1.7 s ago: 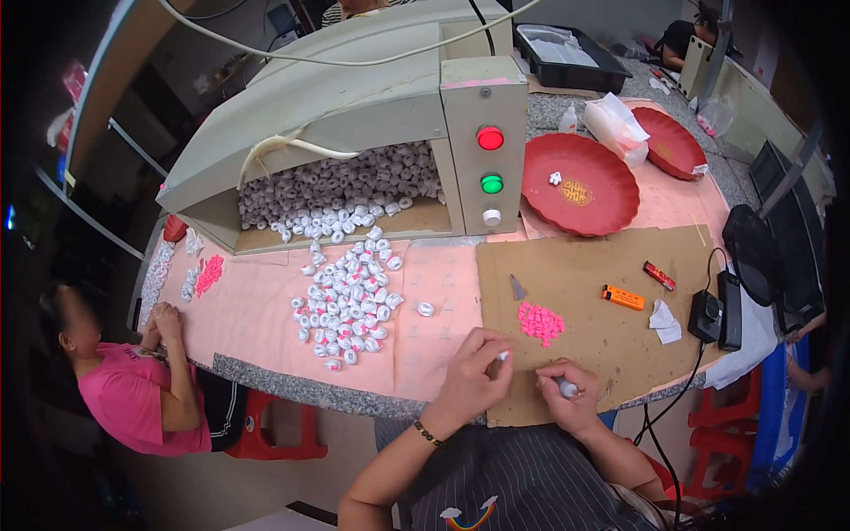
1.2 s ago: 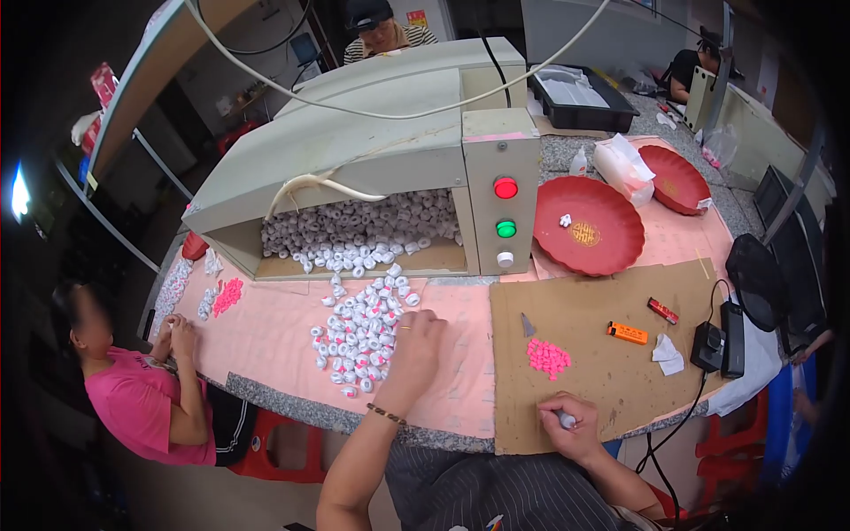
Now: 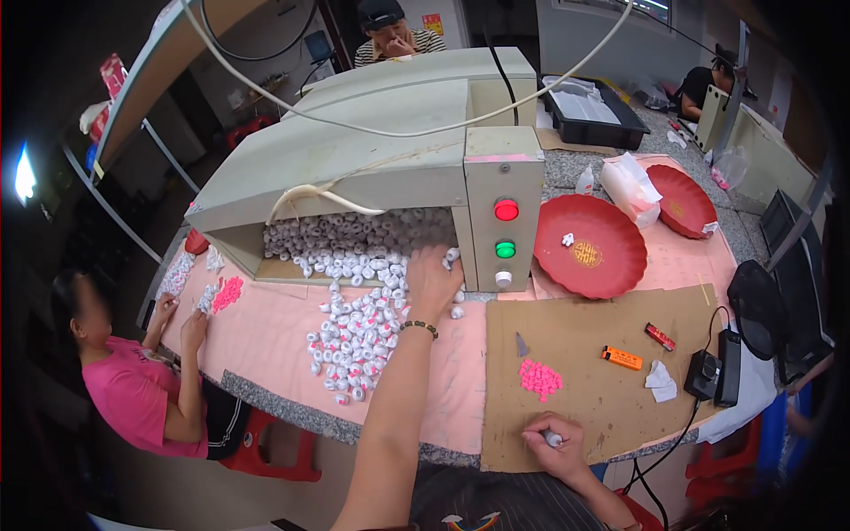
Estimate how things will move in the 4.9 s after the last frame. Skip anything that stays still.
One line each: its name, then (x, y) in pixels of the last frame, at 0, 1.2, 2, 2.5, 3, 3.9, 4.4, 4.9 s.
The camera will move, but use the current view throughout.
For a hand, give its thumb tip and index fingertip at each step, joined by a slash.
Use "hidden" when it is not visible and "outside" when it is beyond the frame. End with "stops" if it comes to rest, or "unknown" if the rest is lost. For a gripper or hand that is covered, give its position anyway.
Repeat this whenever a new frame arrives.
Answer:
small translucent glue bottle: (552, 438) (536, 415) (569, 428) (556, 442) stops
handful of white plastic toy parts: (448, 263) (465, 360) stops
small white plastic toy part: hidden (454, 405) (505, 416) stops
left hand: (454, 258)/(442, 253) (456, 416)/(458, 399) (511, 427)/(507, 408) stops
right hand: (527, 435)/(530, 435) (522, 424)/(521, 411) (559, 438)/(569, 421) (543, 451)/(562, 430) stops

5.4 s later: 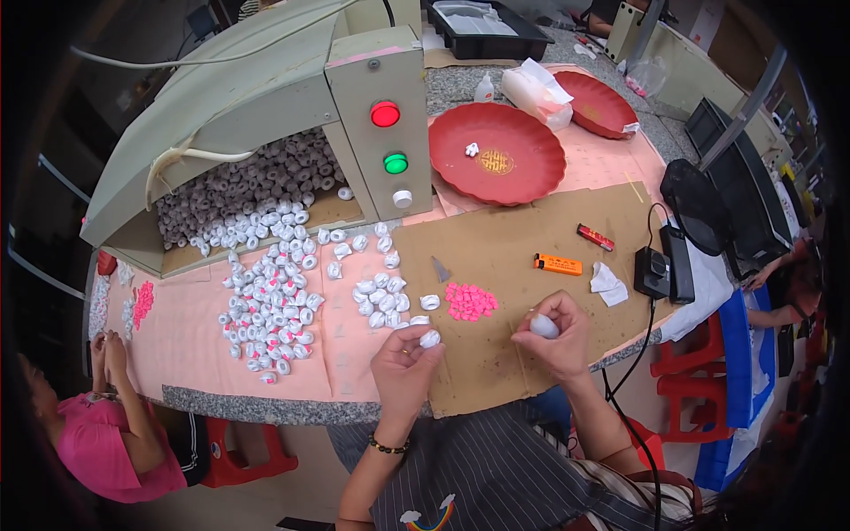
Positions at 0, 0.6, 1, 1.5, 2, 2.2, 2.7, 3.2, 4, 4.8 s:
small translucent glue bottle: (543, 327) (497, 325) (505, 352) (502, 364) (503, 372) (503, 373) (509, 357) (502, 364) (498, 346) (514, 362)
small white plastic toy part: (429, 339) (410, 353) (451, 356) (456, 365) (459, 368) (459, 368) (442, 361) (429, 366) hidden hidden
small white plastic toy part: hidden hidden hidden hidden hidden hidden hidden hidden (377, 321) (449, 347)
tiny pink plastic insert: hidden hidden (464, 359) (463, 369) (466, 372) (465, 373) (437, 361) (423, 365) hidden hidden
left hand: (441, 348)/(430, 328) (417, 363)/(407, 343) (455, 366)/(449, 344) (460, 374)/(460, 355) (461, 378)/(464, 359) (462, 377)/(465, 359) (430, 362)/(440, 348) (417, 369)/(424, 358) (381, 326)/(376, 310) (460, 356)/(447, 337)
right hand: (521, 327)/(536, 319) (491, 320)/(493, 314) (471, 360)/(468, 354) (470, 368)/(468, 360) (476, 371)/(470, 366) (477, 372)/(470, 367) (482, 363)/(477, 354) (475, 370)/(472, 360) (484, 360)/(479, 334) (497, 373)/(513, 346)

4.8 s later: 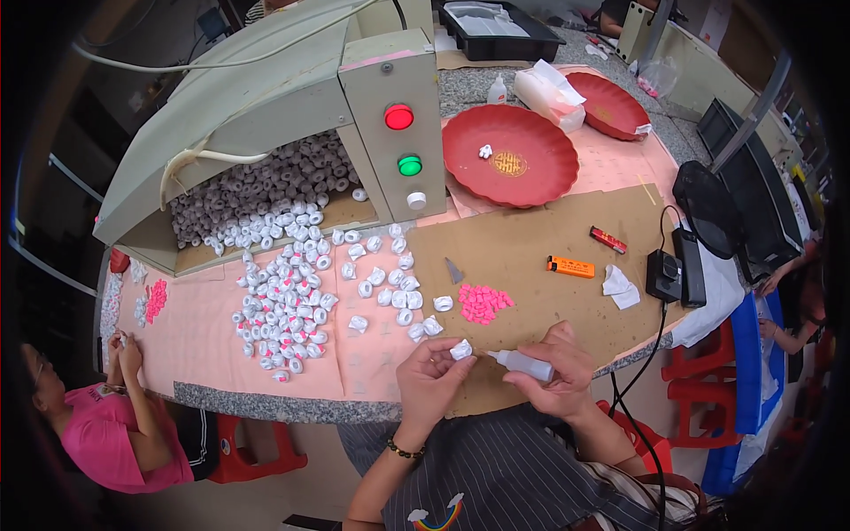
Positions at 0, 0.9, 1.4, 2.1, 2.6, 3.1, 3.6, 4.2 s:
small translucent glue bottle: (525, 365) (519, 366) (519, 366) (520, 367) (520, 364) (552, 319) (540, 333) (529, 358)
right hand: (507, 376)/(524, 349) (504, 377)/(519, 352) (505, 377)/(520, 353) (506, 378)/(521, 354) (506, 375)/(520, 351) (525, 319)/(536, 309) (513, 329)/(512, 323) (499, 356)/(498, 353)

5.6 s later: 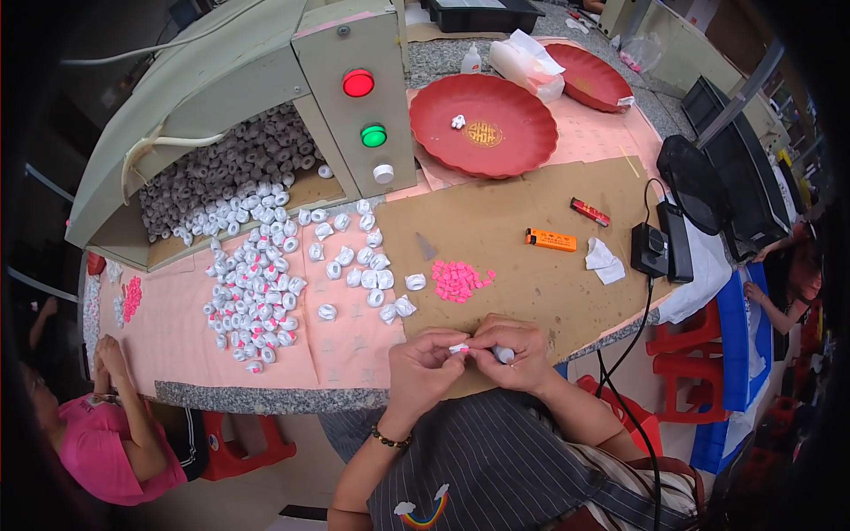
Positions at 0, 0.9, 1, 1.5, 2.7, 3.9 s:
small translucent glue bottle: (503, 354) (499, 332) (497, 335) (513, 331) (498, 312) (486, 352)
small white plastic toy part: (458, 348) (414, 346) (391, 352) (319, 330) (319, 299) (319, 299)
small white plastic toy part: (327, 312) (327, 312) (327, 312) (327, 312) (432, 336) (429, 334)
left hand: (461, 354)/(465, 335) (416, 340)/(420, 335) (392, 349)/(397, 336) (327, 332)/(323, 319) (437, 351)/(429, 332) (438, 343)/(425, 326)
right hand: (477, 351)/(472, 346) (470, 335)/(464, 331) (467, 339)/(461, 336) (483, 340)/(477, 326) (497, 325)/(494, 305) (475, 364)/(490, 340)

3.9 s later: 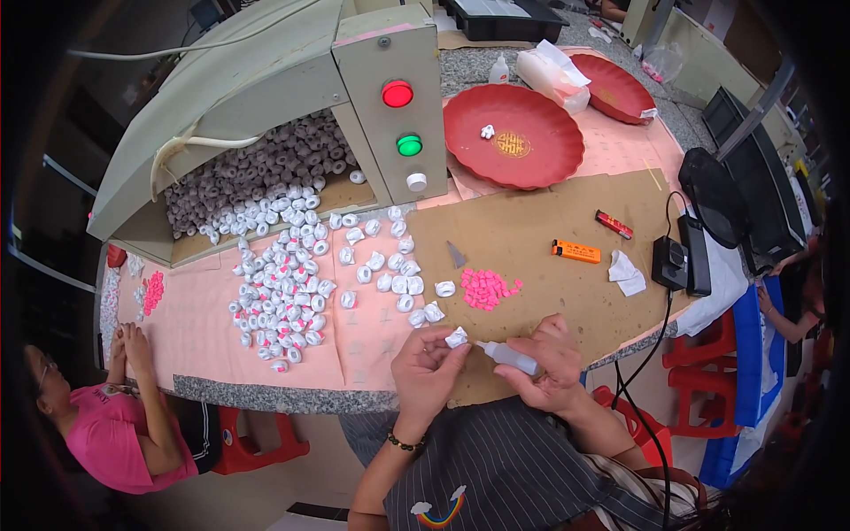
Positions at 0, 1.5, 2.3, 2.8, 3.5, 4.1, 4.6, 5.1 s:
small translucent glue bottle: (510, 357) (558, 318) (528, 308) (537, 308) (532, 330) (535, 340) (533, 350) (527, 358)
small white plastic toy part: (456, 337) (450, 337) (450, 337) (450, 337) (478, 338) (486, 343) (488, 356) (482, 355)
tiny pink plastic insert: hidden hidden hidden (509, 299) (492, 345) (495, 348) (494, 359) (489, 357)
left hand: (463, 347)/(451, 329) (457, 345)/(445, 327) (457, 347)/(448, 327) (457, 347)/(447, 329) (479, 347)/(475, 326) (488, 354)/(483, 333) (490, 364)/(493, 343) (486, 360)/(489, 342)
right hand: (499, 368)/(515, 345) (537, 327)/(547, 310) (529, 301)/(528, 292) (531, 302)/(526, 295) (496, 338)/(497, 336) (502, 345)/(500, 333) (500, 356)/(500, 350) (500, 356)/(494, 352)

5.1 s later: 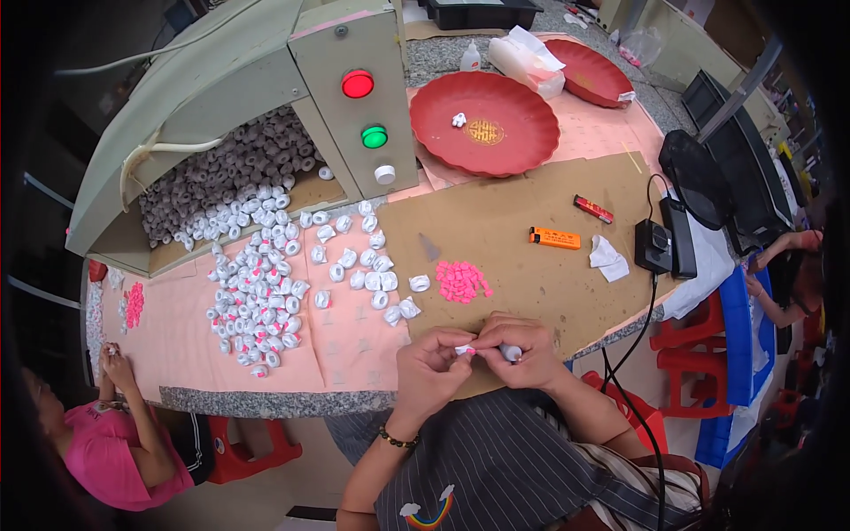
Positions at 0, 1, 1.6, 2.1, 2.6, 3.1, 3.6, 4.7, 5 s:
small translucent glue bottle: (510, 352) (512, 346) (498, 348) (515, 332) (502, 333) (511, 332) (503, 346) stops
small white plastic toy part: (464, 350) (356, 348) (317, 346) (330, 336) stops
small white plastic toy part: (392, 315) (392, 315) (392, 315) (402, 318) (399, 345) (434, 328) (439, 330) stops
tiny pink plastic insert: (470, 352) (355, 353) hidden hidden hidden hidden hidden hidden hidden
left hand: (468, 355)/(470, 337) (363, 356)/(353, 338) (325, 345)/(316, 331) (403, 327)/(404, 310) (407, 346)/(400, 331) (443, 338)/(433, 318) stops
right hand: (482, 350)/(476, 347) (488, 341)/(479, 313) (481, 340)/(467, 312) (491, 342)/(495, 310) (487, 343)/(484, 321) (497, 346)/(508, 318) (487, 355)/(501, 330) stops

